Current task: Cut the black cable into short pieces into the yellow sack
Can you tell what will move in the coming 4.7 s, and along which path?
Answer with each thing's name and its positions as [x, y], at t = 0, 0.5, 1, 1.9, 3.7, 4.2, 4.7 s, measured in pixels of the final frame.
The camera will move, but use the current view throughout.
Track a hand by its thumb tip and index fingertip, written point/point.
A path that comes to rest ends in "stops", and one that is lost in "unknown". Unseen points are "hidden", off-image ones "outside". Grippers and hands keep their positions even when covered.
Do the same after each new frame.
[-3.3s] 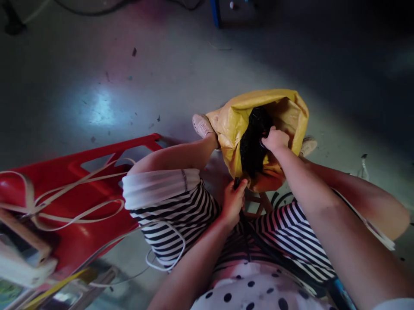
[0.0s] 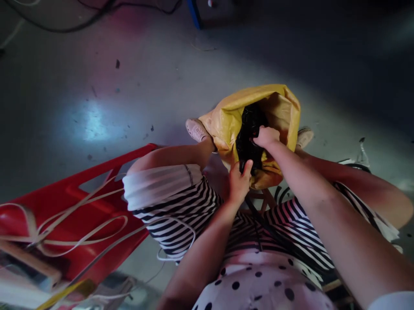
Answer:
black-handled scissors: [255, 140] [259, 138] [263, 135] [274, 177] [268, 185] [263, 143] [266, 154]
left hand: [251, 159]/[248, 172] [249, 161]/[245, 175] [251, 160]/[246, 175] [251, 152]/[251, 164] [254, 162]/[251, 166] stops
right hand: [249, 141]/[260, 132] [249, 136]/[258, 130] [253, 126]/[256, 136] [261, 182]/[273, 181] [255, 176]/[265, 181] [250, 131]/[256, 142] unknown

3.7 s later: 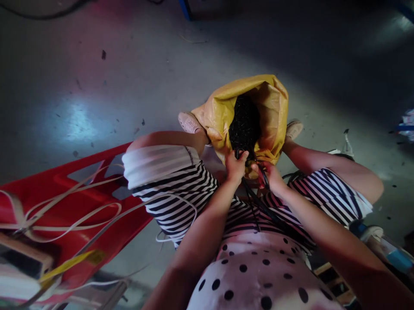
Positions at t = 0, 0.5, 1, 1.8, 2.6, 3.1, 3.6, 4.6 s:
black-handled scissors: [261, 171] [256, 134] [258, 144] [265, 169] [261, 170] [256, 140] [253, 137] [263, 174]
left hand: [247, 151]/[244, 155] [247, 151]/[244, 156] [244, 146]/[242, 154] [254, 147]/[252, 147] [250, 151]/[247, 157] [245, 147]/[242, 158] [245, 149]/[240, 161] [250, 147]/[247, 149]
right hand: [248, 162]/[258, 169] [243, 123]/[249, 133] unknown

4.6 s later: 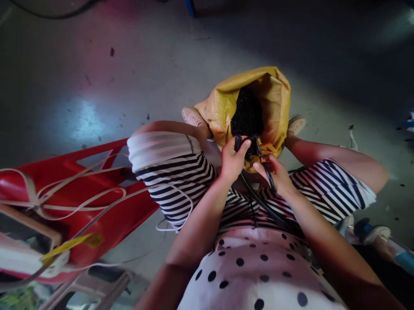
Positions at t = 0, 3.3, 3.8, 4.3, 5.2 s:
yellow sack: [248, 114] [264, 114] [255, 116] [250, 111] [250, 112]
black cable bundle: [250, 189] [235, 156] [243, 172] [253, 191] [252, 186]
black-handled scissors: [264, 165] [271, 132] [259, 144] [245, 143] [253, 137]
left hand: [251, 138]/[248, 141] [224, 121]/[214, 118] unknown
right hand: [251, 164]/[260, 166] [260, 129]/[269, 133] [253, 146]/[261, 145] [244, 143]/[251, 136] [249, 140]/[257, 136]

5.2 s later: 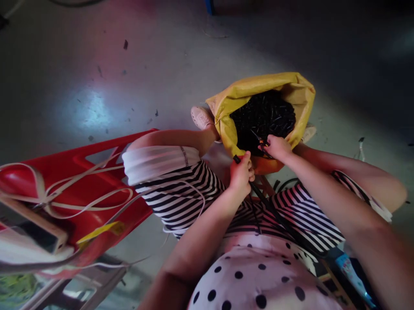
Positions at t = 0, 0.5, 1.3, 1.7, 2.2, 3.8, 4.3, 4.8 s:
black-handled scissors: [262, 142] hidden hidden hidden [274, 168] [278, 169] [262, 158] [266, 162]
left hand: [254, 147]/[246, 162] [255, 150]/[246, 161] [259, 156]/[250, 163] [255, 152]/[248, 160] [265, 140]/[259, 152] [253, 150]/[248, 155] unknown
right hand: [258, 146]/[265, 142] [255, 138]/[255, 129] [257, 137]/[256, 131] [255, 138]/[257, 133] [263, 170]/[275, 172] [264, 156]/[268, 166] [250, 141]/[254, 155] [255, 147]/[262, 161]

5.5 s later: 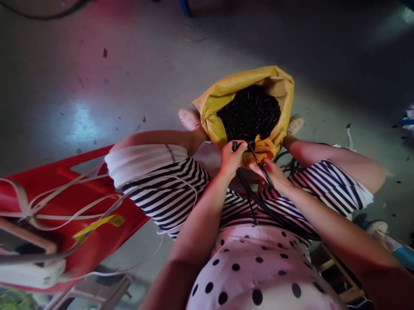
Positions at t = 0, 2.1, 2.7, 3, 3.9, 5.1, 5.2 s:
black-handled scissors: [259, 164] [256, 157] [259, 161] [258, 160] [255, 139] [257, 162] [257, 161]
left hand: [248, 141]/[245, 144] [233, 135]/[237, 146] [246, 140]/[243, 143] [244, 141]/[243, 143] [240, 138]/[232, 143] [244, 139]/[243, 141] [244, 141]/[244, 143]
right hand: [247, 166]/[259, 169] [243, 154]/[252, 161] [246, 160]/[255, 164] [243, 158]/[251, 163] [245, 133]/[253, 142] [242, 158]/[254, 162] [241, 157]/[252, 161]

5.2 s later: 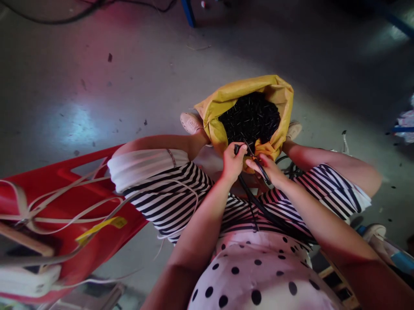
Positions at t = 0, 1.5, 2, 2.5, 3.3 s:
left hand: [245, 145]/[245, 147] [243, 142]/[241, 150] [242, 146]/[240, 147] [239, 149]/[236, 151] [237, 145]/[234, 151]

